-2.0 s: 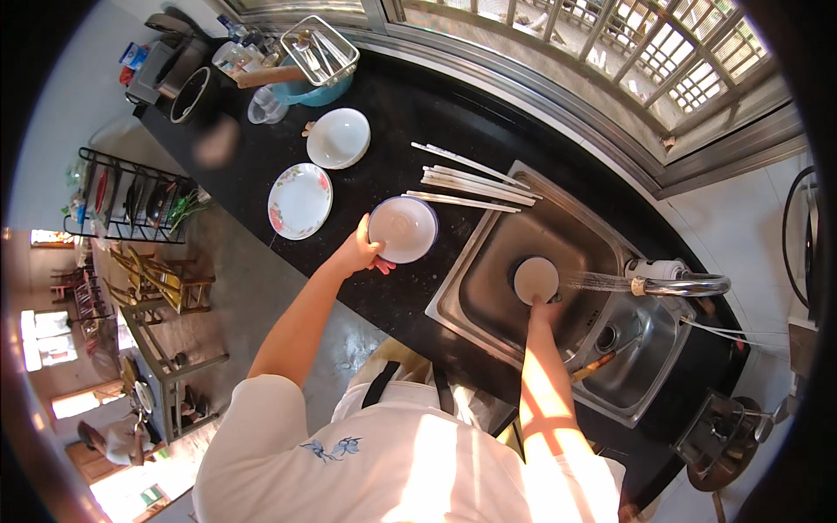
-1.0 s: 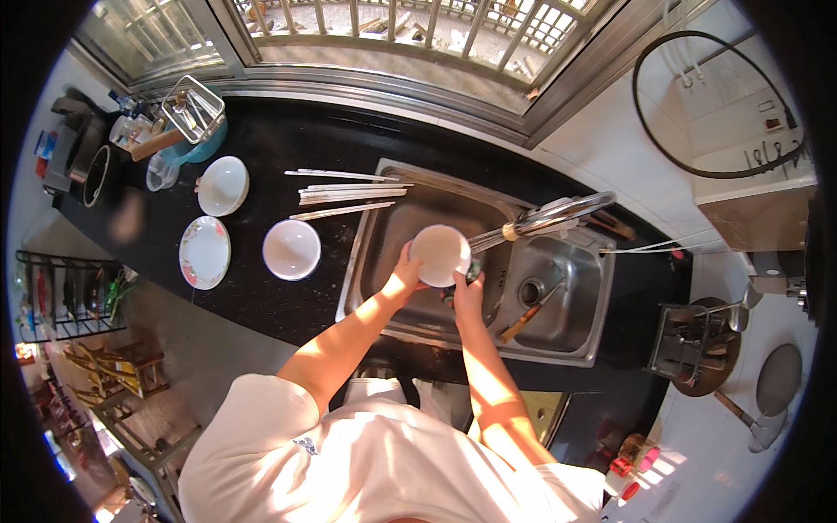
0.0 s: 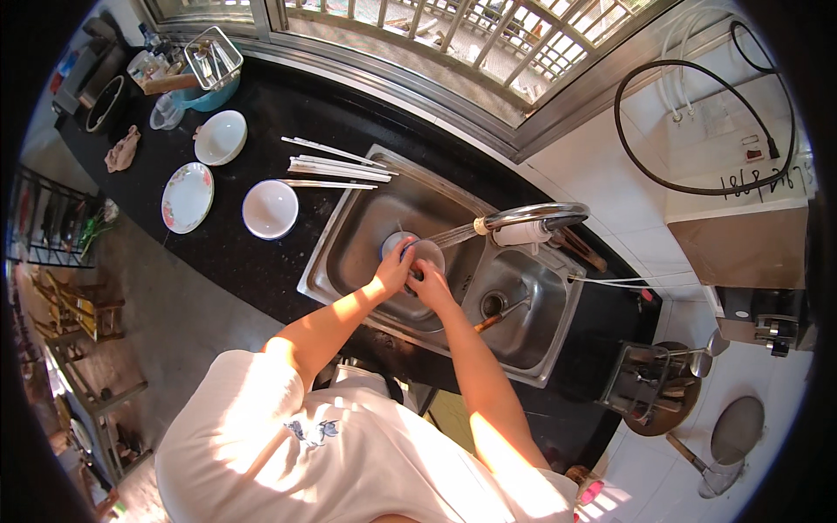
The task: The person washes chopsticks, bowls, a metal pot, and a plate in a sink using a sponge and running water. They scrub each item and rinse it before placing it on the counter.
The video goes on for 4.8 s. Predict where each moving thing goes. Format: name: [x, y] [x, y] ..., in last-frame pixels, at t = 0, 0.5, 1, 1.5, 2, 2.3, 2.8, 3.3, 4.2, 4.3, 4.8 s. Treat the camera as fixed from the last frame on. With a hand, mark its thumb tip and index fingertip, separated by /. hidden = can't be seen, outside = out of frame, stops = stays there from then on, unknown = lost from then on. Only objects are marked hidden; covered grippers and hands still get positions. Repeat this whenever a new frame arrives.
white bowl with blue rim and flowers: [424, 260] [429, 263] [424, 261] [439, 269] [446, 246] [451, 249] [454, 257] [458, 256] [449, 237] [451, 243] [444, 251]
green sponge cloth: [415, 275] [415, 280] [464, 259] [457, 235] [440, 282] [441, 285] [442, 290] [470, 251] [449, 270] [451, 276] [459, 250]
left hand: [414, 250]/[414, 240] [420, 254]/[420, 245] [407, 255]/[406, 244] [435, 271]/[439, 264] [428, 244]/[420, 237] [434, 241]/[438, 221] [435, 252]/[435, 247] [442, 258]/[456, 237] [442, 254]/[447, 258] [441, 253]/[443, 253] [430, 240]/[430, 230]
right hand: [410, 278]/[416, 262] [416, 268]/[415, 255] [461, 269]/[467, 261] [471, 238]/[456, 235] [471, 267]/[459, 255] [456, 252]/[457, 253] [456, 259]/[452, 261] [469, 254]/[477, 248] [472, 249]/[462, 239] [474, 256]/[465, 247] [453, 260]/[468, 247]

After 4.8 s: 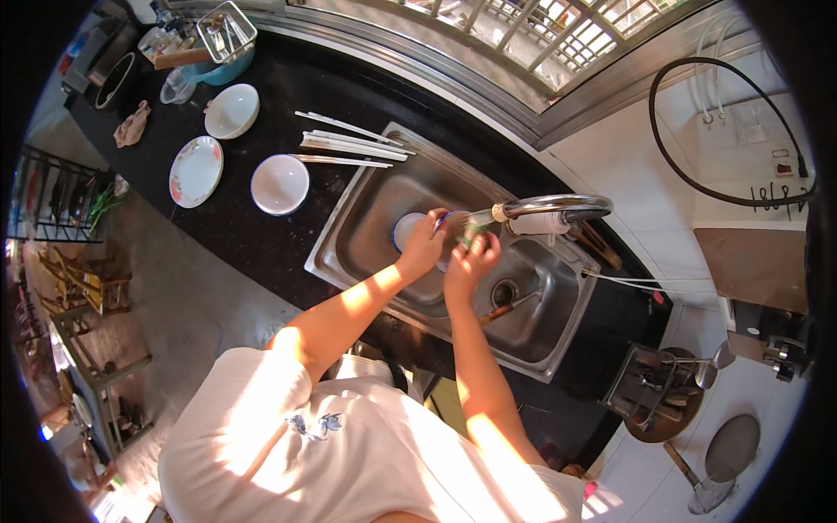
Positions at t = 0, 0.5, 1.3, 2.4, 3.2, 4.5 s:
white bowl with blue rim and flowers: [456, 235] [466, 224] [287, 182] [279, 182] stops
white bowl with blue rim and flowers: [408, 231] [408, 231] [408, 231] [417, 228] [429, 245] [439, 228]
green sponge cloth: [472, 235] [445, 252] [436, 263] [404, 241] [421, 239] [449, 245]
left hand: [442, 223]/[443, 213] [447, 227]/[456, 205] [263, 170]/[257, 165] [360, 204]/[359, 196] [417, 235]/[414, 230] [431, 241]/[432, 232]
right hand: [465, 245]/[481, 233] [451, 229]/[446, 216] [444, 254]/[442, 253] [400, 250]/[409, 237] [416, 246]/[419, 234] [438, 259]/[446, 251]

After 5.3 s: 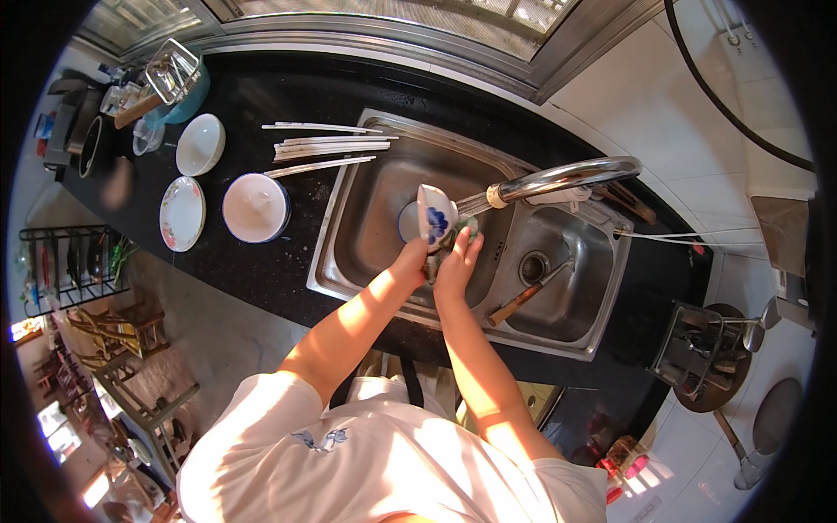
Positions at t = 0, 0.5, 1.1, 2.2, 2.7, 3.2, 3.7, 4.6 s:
white bowl with blue rim and flowers: [437, 216] [473, 214] [463, 221] [261, 212] stops
white bowl with blue rim and flowers: [411, 222] [411, 222] [411, 222] [411, 222] [419, 220] [425, 238] [451, 231] [468, 207]
green sponge cloth: [456, 237] [451, 268] hidden [420, 224] [413, 231] [449, 208] [444, 212] [489, 225]
left hand: [439, 231]/[445, 229] [454, 219]/[460, 211] [424, 236]/[429, 207] [242, 208]/[210, 190] [388, 226]/[391, 224] [413, 217]/[417, 217] [431, 213]/[433, 207] [470, 222]/[468, 199]
right hand: [462, 229]/[470, 226] [467, 223]/[461, 227] [482, 224]/[491, 213] [405, 240]/[423, 222] [409, 242]/[417, 232] [442, 227]/[455, 208] [438, 217]/[440, 213] [474, 224]/[502, 217]

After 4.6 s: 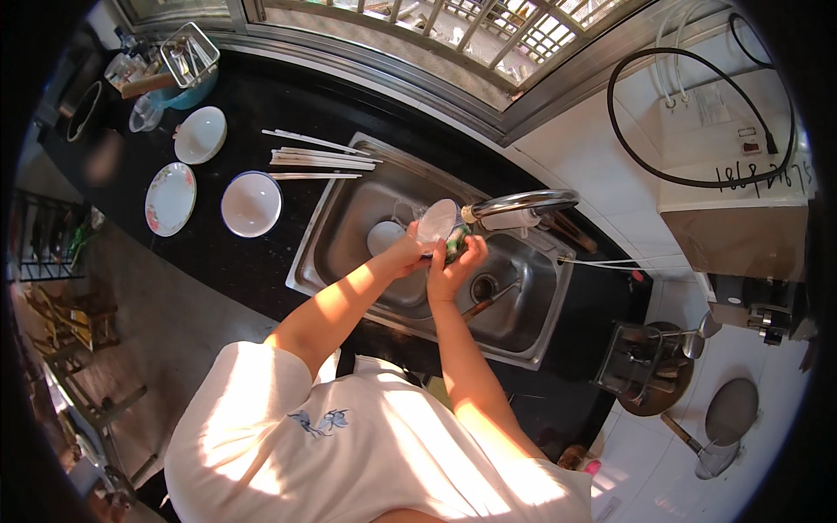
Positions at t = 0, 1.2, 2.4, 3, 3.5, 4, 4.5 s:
white bowl with blue rim and flowers: [441, 225] [455, 227] [429, 243] [302, 189] [263, 203] [254, 203] [254, 203]
white bowl with blue rim and flowers: [386, 238] [386, 238] [386, 238] [386, 238] [386, 238] [391, 239] [405, 239]
green sponge cloth: [456, 241] [437, 277] hidden [403, 226] [398, 286] [406, 269] [439, 272]
left hand: [438, 240]/[436, 221] [441, 220]/[449, 198] [424, 237]/[437, 216] [274, 199]/[276, 184] [239, 200]/[229, 180] [267, 184]/[272, 173] [392, 243]/[393, 227]
right hand: [444, 239]/[467, 235] [449, 229]/[448, 234] [449, 241]/[451, 238] [396, 225]/[405, 215] [396, 249]/[410, 256] [406, 255]/[419, 252] [436, 251]/[443, 250]

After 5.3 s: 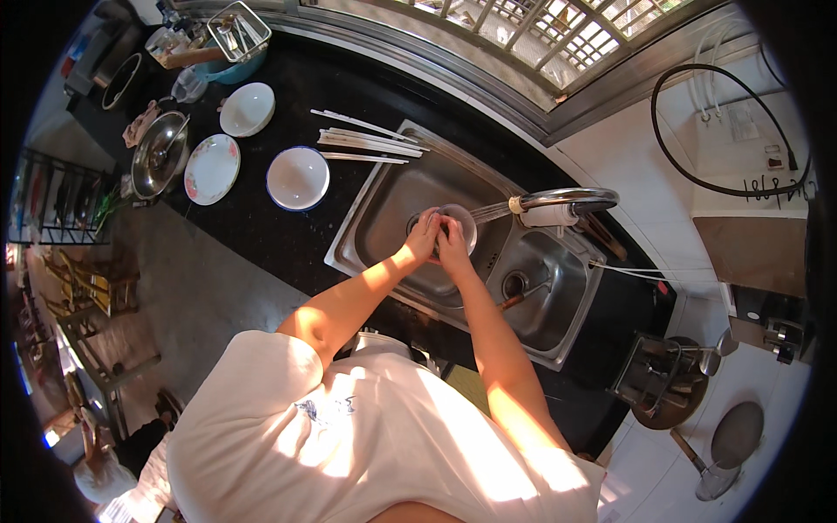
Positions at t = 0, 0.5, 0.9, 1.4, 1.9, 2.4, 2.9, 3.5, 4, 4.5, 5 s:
white bowl with blue rim and flowers: [454, 229] [459, 230] [447, 223] [475, 232] [475, 223] [489, 224] [478, 237] [455, 231] [297, 175] stops
green sponge cloth: [442, 230] [452, 233] [465, 258] [489, 227] [474, 252] [473, 264] hidden hidden [474, 252] [465, 247] [463, 269]
left hand: [436, 215]/[440, 209] [444, 214]/[445, 212] [436, 209]/[439, 200] [462, 243]/[462, 231] [461, 240]/[470, 242] [468, 214]/[476, 192] [458, 229]/[457, 226] [427, 211]/[441, 190] [282, 183]/[277, 159] [300, 184]/[296, 195] [172, 165]/[191, 164]
right hand: [436, 228]/[438, 217] [447, 228]/[448, 217] [468, 257]/[465, 248] [494, 221]/[499, 211] [487, 225]/[469, 218] [483, 226]/[482, 225] [487, 238]/[493, 242] [476, 234]/[485, 230] [474, 230]/[471, 240] [478, 223]/[470, 227] [478, 246]/[469, 252]

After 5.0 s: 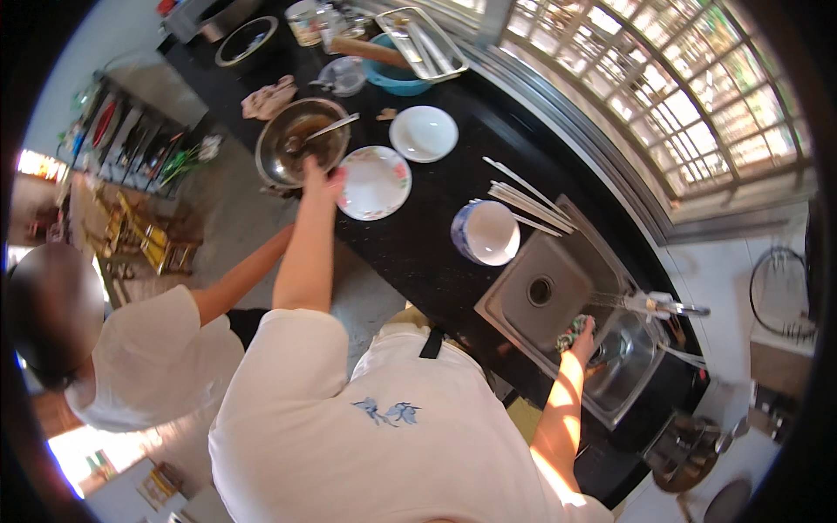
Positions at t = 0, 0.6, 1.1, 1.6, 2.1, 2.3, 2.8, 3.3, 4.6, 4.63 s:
green sponge cloth: [573, 333] [580, 345] [626, 351] [601, 331] [556, 317] [566, 331] [564, 332] [599, 312] [568, 303] [567, 302]
two-handled metal pot: [303, 144] [332, 106] [558, 292] [559, 308] [550, 295] [546, 288] [557, 290] stops
metal ladle: [316, 133] [334, 162] [533, 299] [558, 307] [554, 307] [566, 307] [567, 309] [565, 298] [575, 305] [574, 305]
left hand: [308, 157]/[327, 162] [316, 163]/[328, 160] [507, 314]/[506, 320] [522, 319]/[524, 328] [517, 308]/[518, 313] [516, 305]/[516, 310] [548, 312]/[541, 320] [556, 301]/[551, 302] [568, 309]/[565, 313] [568, 308]/[566, 313]
right hand: [591, 317]/[580, 319] [595, 332]/[586, 335] [624, 346]/[623, 342] [593, 334]/[606, 326] [545, 324]/[549, 325] [555, 329]/[555, 330] [554, 329]/[558, 328] [601, 310]/[599, 307] [599, 296]/[587, 291] [597, 296]/[587, 291]

